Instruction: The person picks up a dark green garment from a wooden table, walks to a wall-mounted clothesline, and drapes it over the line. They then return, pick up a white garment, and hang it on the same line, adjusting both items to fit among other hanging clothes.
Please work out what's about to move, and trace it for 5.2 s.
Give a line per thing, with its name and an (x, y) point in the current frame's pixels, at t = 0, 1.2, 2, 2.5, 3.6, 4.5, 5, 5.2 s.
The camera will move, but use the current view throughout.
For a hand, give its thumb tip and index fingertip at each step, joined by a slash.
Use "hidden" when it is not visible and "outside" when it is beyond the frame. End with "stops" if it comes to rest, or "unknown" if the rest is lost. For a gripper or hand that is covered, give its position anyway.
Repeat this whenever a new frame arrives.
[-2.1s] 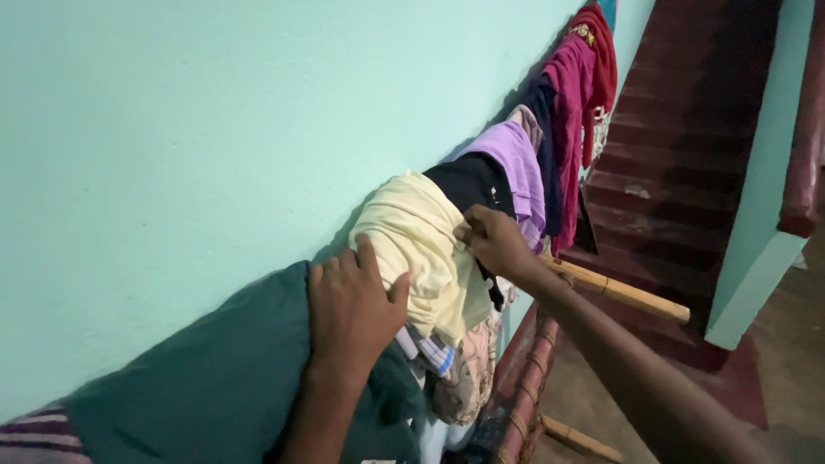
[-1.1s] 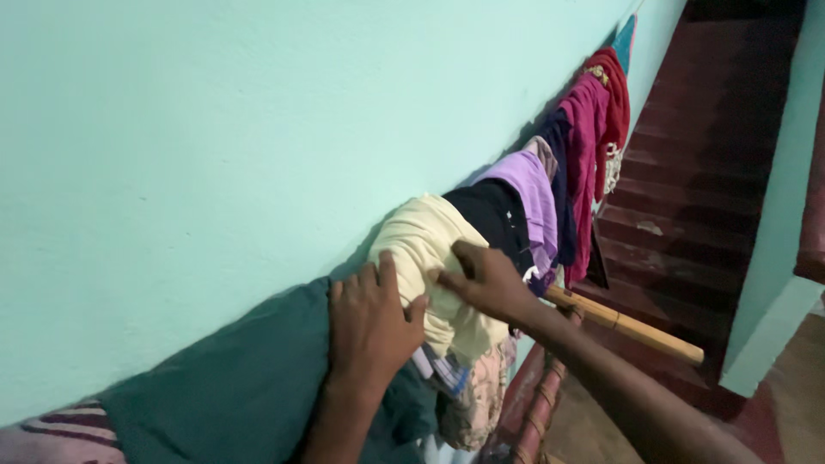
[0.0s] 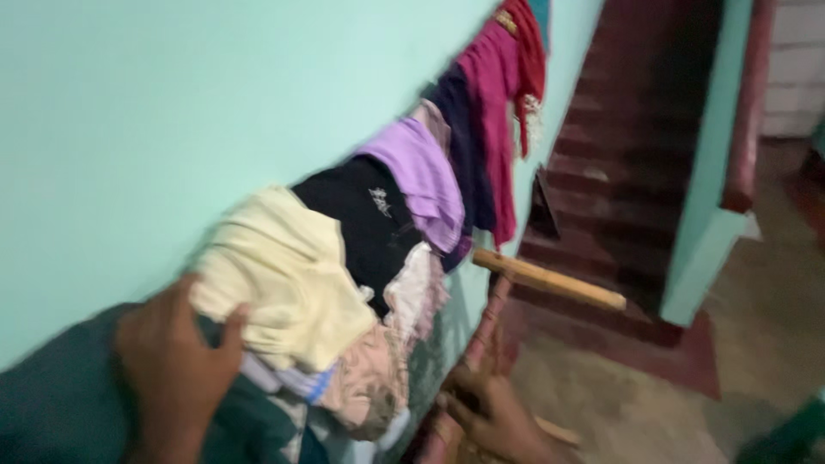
left hand: (242, 309)/(191, 281) (801, 420)/(798, 411) outside outside outside outside outside outside
right hand: (449, 402)/(445, 394) outside outside outside outside outside outside outside

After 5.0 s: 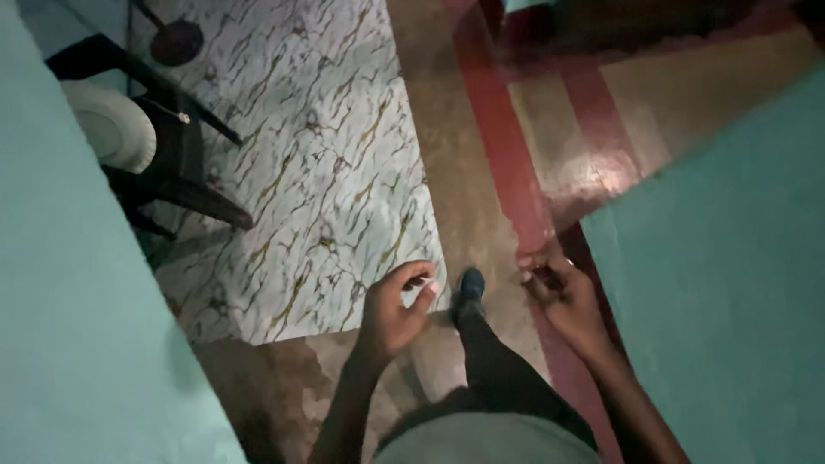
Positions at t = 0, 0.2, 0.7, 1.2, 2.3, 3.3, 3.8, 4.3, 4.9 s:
left hand: (432, 286)/(428, 269) (410, 171)/(403, 158) (406, 4)/(401, 2) outside outside outside outside outside outside
right hand: (528, 280)/(525, 270) (516, 150)/(511, 142) outside outside outside outside outside outside outside

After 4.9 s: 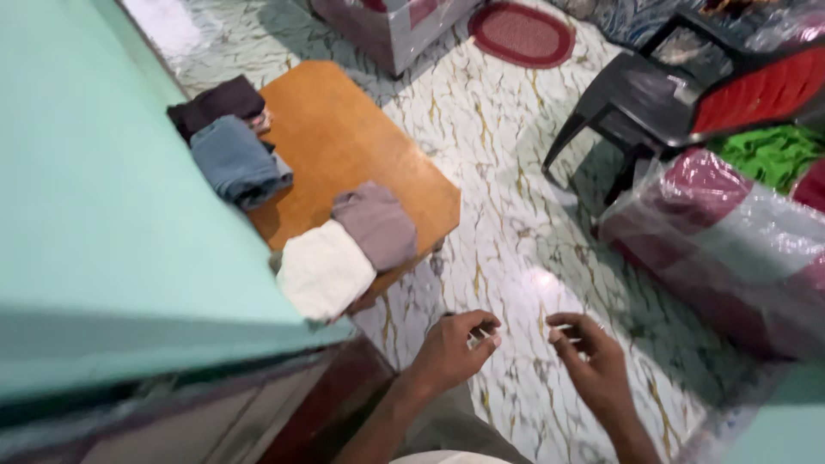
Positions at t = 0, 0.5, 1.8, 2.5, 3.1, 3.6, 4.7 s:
white garment: (324, 269) (324, 269) (324, 269) (331, 270) (335, 265) (318, 219) (334, 172)
left hand: (496, 343)/(493, 329) (498, 225)/(494, 211) (422, 252)/(409, 250) (330, 291)/(299, 282) (341, 291)/(328, 286) (327, 254)/(300, 243) (366, 224)/(353, 211)
right hand: (552, 337)/(551, 325) (531, 244)/(528, 239) (467, 208)/(459, 205) (418, 210)/(416, 206) (414, 199)/(414, 198) (392, 194)/(387, 185) (370, 227)/(350, 191)

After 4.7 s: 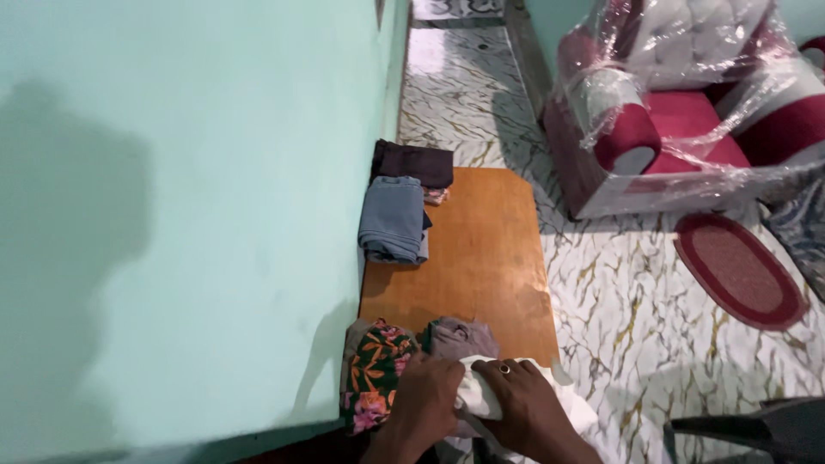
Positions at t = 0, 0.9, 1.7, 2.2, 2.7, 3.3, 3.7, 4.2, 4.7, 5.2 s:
white garment: (482, 391) outside outside outside outside outside outside hidden hidden hidden
left hand: (462, 400)/(461, 380) outside outside outside outside outside outside outside outside unknown
right hand: (465, 415)/(474, 362) outside/(457, 443) outside outside outside outside outside outside outside unknown

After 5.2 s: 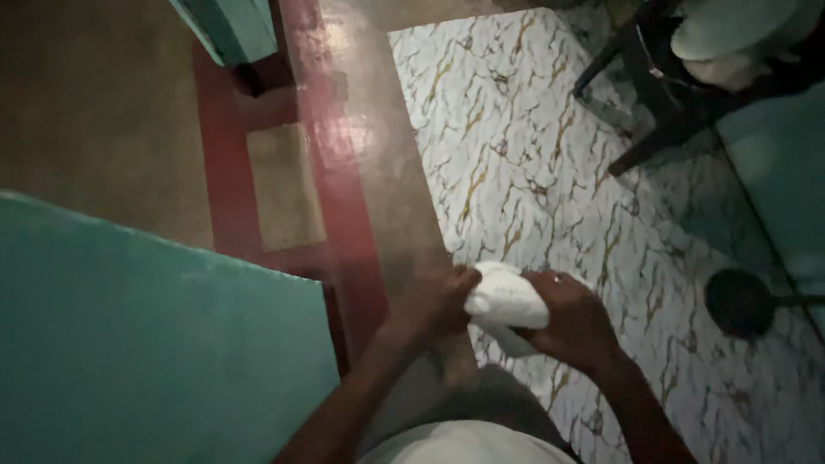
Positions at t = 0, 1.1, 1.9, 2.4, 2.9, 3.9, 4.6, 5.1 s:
white garment: (507, 300) (454, 237) (433, 26) outside outside outside outside outside
left hand: (468, 309)/(473, 288) (431, 266)/(427, 241) (405, 53)/(405, 31) outside outside outside outside outside
right hand: (516, 329)/(521, 279) (474, 253)/(460, 211) (441, 39)/(438, 3) outside outside outside outside outside

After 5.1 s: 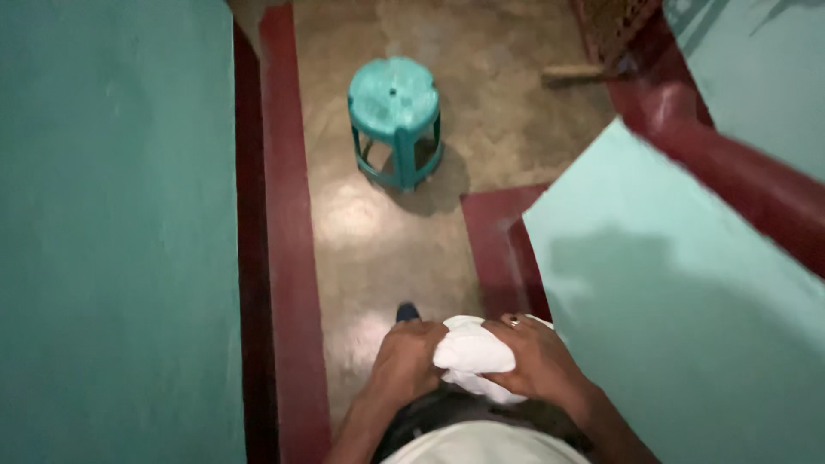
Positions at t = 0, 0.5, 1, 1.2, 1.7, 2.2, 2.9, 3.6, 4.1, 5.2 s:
white garment: (473, 351) (487, 158) (525, 19) outside outside outside outside outside outside outside
left hand: (440, 369)/(447, 340) (457, 166)/(465, 141) (497, 32)/(507, 9) outside outside outside outside outside outside outside
right hand: (485, 370)/(484, 321) (492, 181)/(500, 141) (535, 37)/(540, 2) outside outside outside outside outside outside outside

